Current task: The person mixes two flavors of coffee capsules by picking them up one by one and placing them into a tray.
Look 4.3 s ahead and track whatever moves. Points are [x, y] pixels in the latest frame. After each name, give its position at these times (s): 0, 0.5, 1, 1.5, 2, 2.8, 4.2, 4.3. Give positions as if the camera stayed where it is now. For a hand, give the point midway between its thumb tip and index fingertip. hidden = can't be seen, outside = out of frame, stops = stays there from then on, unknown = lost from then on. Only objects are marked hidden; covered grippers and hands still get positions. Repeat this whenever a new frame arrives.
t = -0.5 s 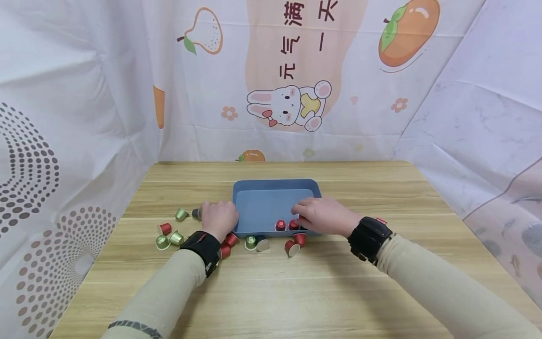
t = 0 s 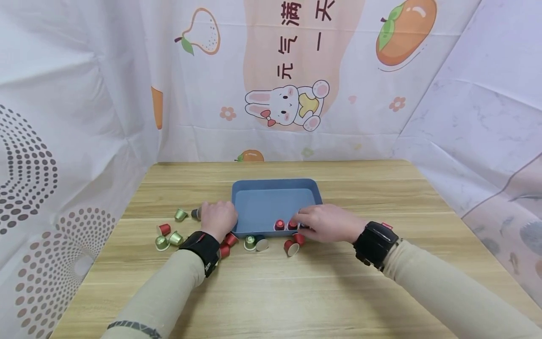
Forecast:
red coffee capsule: [299, 239] [299, 239] [300, 240] [300, 240] [303, 243] [306, 244] [311, 246] [310, 245]
right hand: [301, 231] [306, 241] [308, 243] [309, 246] stops

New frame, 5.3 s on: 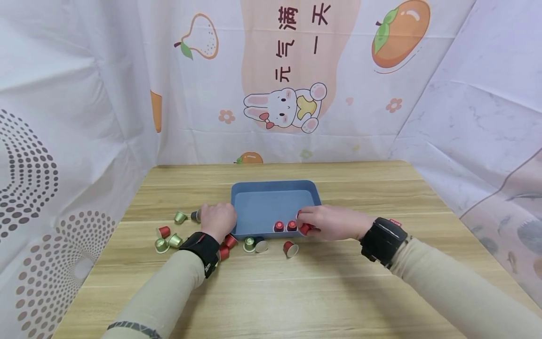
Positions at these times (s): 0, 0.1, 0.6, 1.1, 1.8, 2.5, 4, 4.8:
red coffee capsule: [306, 229] [305, 228] [304, 223] [302, 219] [295, 214] [291, 214] stops
right hand: [310, 235] [309, 233] [308, 230] [304, 226] [299, 217] [296, 214] [291, 220] [291, 232]

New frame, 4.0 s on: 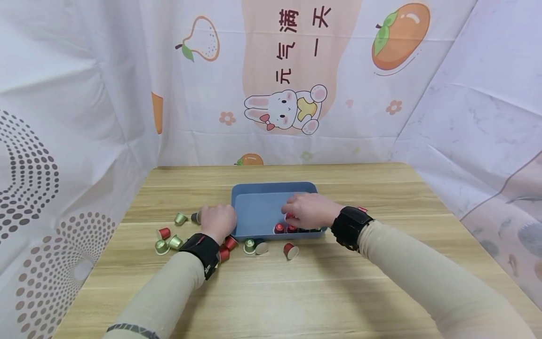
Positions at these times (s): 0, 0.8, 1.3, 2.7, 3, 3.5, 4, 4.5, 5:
red coffee capsule: [290, 251] [290, 251] [290, 251] [290, 254] [290, 255] [289, 253] [288, 241] [286, 230] [284, 223]
right hand: [292, 221] [291, 233] [294, 246] [292, 261] [294, 263] [293, 259] [289, 248] [286, 236] [287, 228]

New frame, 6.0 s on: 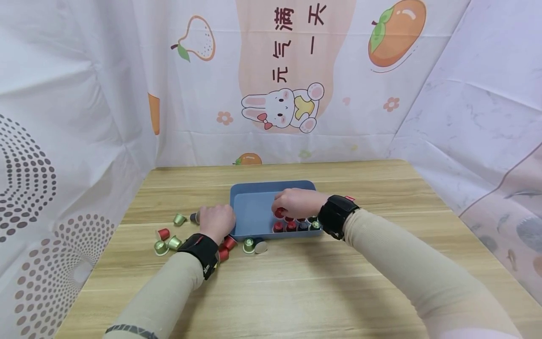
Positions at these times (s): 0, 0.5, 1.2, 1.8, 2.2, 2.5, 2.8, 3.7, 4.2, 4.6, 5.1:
left hand: [233, 220] [232, 219] [233, 219] [233, 220] [233, 220] [233, 220] [233, 219] [233, 220] [232, 217] [216, 204] [216, 209]
right hand: [282, 216] [282, 217] [282, 217] [282, 211] [298, 200] [310, 195] [322, 197] [325, 209] stops

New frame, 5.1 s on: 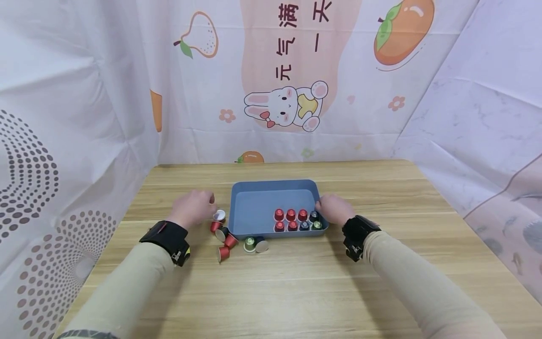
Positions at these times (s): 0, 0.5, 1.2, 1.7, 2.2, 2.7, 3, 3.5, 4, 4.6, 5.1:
red coffee capsule: [219, 217] [223, 217] [223, 211] [223, 199] [224, 188] [231, 192] [241, 196] [253, 204] [261, 216] [266, 225] [266, 226]
left hand: [217, 208] [225, 216] [227, 211] [228, 204] [228, 193] [239, 196] [248, 198] [260, 206] [268, 218] [272, 226] [273, 227]

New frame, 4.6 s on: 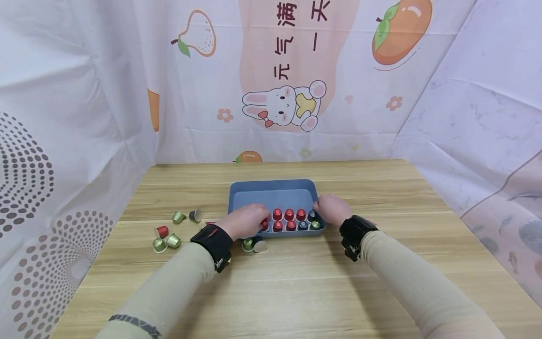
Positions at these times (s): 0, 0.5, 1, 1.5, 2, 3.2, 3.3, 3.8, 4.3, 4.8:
left hand: [270, 225] [272, 227] [270, 225] [258, 216] [237, 204] [201, 209] [199, 210] [200, 215] stops

